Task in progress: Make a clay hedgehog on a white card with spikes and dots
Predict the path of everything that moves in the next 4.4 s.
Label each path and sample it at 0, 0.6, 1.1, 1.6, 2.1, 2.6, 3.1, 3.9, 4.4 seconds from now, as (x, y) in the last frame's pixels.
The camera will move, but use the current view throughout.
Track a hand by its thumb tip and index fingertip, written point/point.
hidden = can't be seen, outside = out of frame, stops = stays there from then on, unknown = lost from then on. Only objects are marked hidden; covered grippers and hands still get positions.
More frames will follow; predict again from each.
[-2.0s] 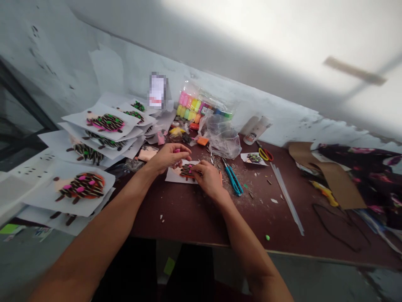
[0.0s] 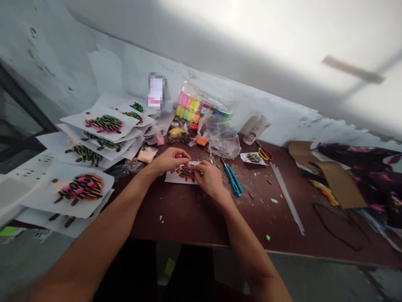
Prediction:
small clear bag of pink clay: (179, 157) (182, 160) (177, 158) (190, 159) (195, 162) (194, 166) stops
left hand: (192, 162)/(190, 160) (193, 166)/(192, 165) (191, 151)/(188, 156) (194, 159)/(198, 155) (197, 164)/(191, 160) (198, 161)/(192, 164) (196, 160)/(192, 161) (198, 165)/(192, 168) (196, 161)/(191, 163)
right hand: (194, 171)/(189, 169) (203, 166)/(197, 165) (198, 166)/(194, 167) (195, 164)/(193, 168) (196, 164)/(198, 164) (193, 165)/(196, 164) (195, 163)/(198, 165) (194, 166)/(192, 167) (195, 164)/(195, 165)

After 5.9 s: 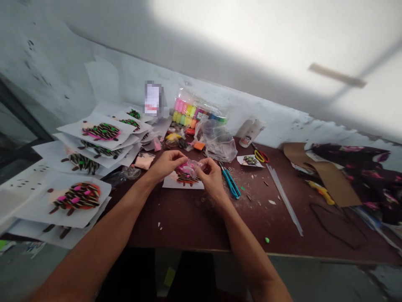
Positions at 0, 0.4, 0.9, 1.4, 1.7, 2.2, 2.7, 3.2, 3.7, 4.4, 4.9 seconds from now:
small clear bag of pink clay: (188, 167) (187, 163) (186, 167) (182, 160) (181, 173) (182, 175) (177, 177) (171, 177) (168, 166) (175, 158) (174, 156)
left hand: (192, 159)/(186, 161) (188, 157)/(183, 158) (186, 160)/(187, 157) (181, 154)/(182, 154) (194, 163)/(190, 164) (197, 165)/(195, 164) (196, 164)/(194, 172) (190, 168)/(199, 166) (181, 152)/(185, 152) (183, 150)/(178, 150) (181, 149)/(176, 151)
right hand: (194, 167)/(199, 168) (196, 166)/(195, 166) (193, 169)/(189, 167) (197, 165)/(195, 168) (198, 163)/(198, 167) (194, 165)/(192, 167) (193, 165)/(194, 163) (197, 164)/(195, 164) (198, 165)/(196, 165) (199, 169)/(199, 174) (199, 171)/(196, 168)

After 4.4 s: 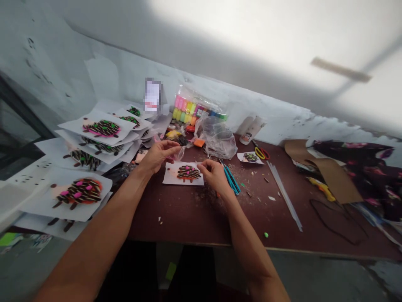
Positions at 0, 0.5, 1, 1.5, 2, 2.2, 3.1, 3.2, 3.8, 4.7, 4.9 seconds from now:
right hand: (199, 165)/(199, 170) (199, 167)/(196, 165) (198, 166)/(197, 170) (198, 170)/(196, 170) (196, 172)/(193, 172) (195, 173)/(192, 172) (195, 173)/(190, 172) (196, 173)/(190, 172) (195, 172)/(192, 173) stops

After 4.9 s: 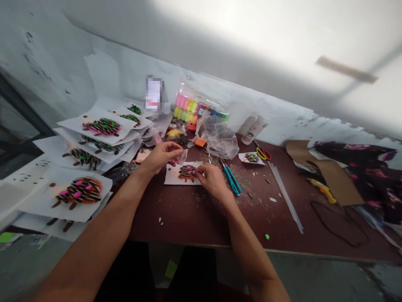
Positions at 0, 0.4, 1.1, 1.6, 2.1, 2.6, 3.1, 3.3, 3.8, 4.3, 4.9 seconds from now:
small clear bag of pink clay: (180, 158) (176, 182) (176, 187) stops
left hand: (186, 151)/(182, 151) (193, 172)/(197, 173) (188, 179)/(194, 184) (188, 179)/(194, 184) (189, 178)/(195, 182) (188, 177)/(195, 181) (187, 178)/(194, 183) (188, 178)/(193, 183) (190, 178)/(194, 183) (190, 178)/(195, 183) (191, 175)/(195, 179)

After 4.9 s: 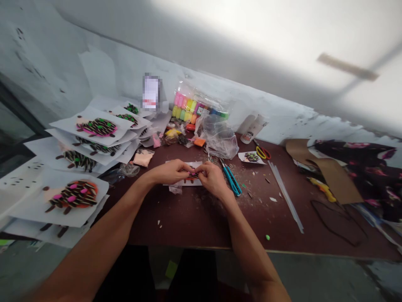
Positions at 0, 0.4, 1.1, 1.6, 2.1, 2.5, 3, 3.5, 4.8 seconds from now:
white card with clay hedgehog: (186, 175) (186, 175) (186, 175) (186, 175) (186, 175) (186, 175) (186, 175) (184, 171) (187, 166)
small clear bag of pink clay: (176, 187) (175, 189) (192, 164) (202, 154) (212, 158) (213, 157) stops
left hand: (190, 176)/(194, 180) (189, 177)/(193, 182) (190, 156)/(192, 153) (182, 148)/(182, 147) (171, 157)/(174, 157) (168, 159)/(171, 163) (170, 159)/(173, 161) (171, 157)/(175, 158) (178, 149)/(177, 151)
right hand: (200, 173)/(193, 173) (202, 173)/(194, 173) (198, 162)/(195, 170) (212, 159)/(211, 162) (220, 163)/(219, 162) (219, 165)/(218, 167) (207, 165)/(206, 168) (203, 168)/(201, 169) (205, 164)/(204, 168)

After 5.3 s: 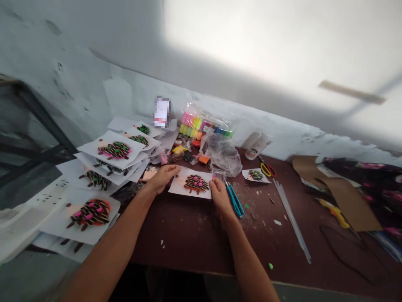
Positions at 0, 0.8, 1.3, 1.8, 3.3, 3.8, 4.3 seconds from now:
white card with clay hedgehog: (192, 183) (192, 181) (194, 177) (187, 169) (147, 133) (145, 131) (142, 131)
left hand: (184, 167)/(183, 171) (184, 172)/(184, 168) (179, 159)/(183, 163) unknown
right hand: (209, 181)/(206, 184) (206, 179)/(204, 184) (208, 178)/(206, 177) (198, 173)/(197, 167) (158, 134)/(158, 136) (156, 133)/(156, 134) (158, 136)/(157, 137)

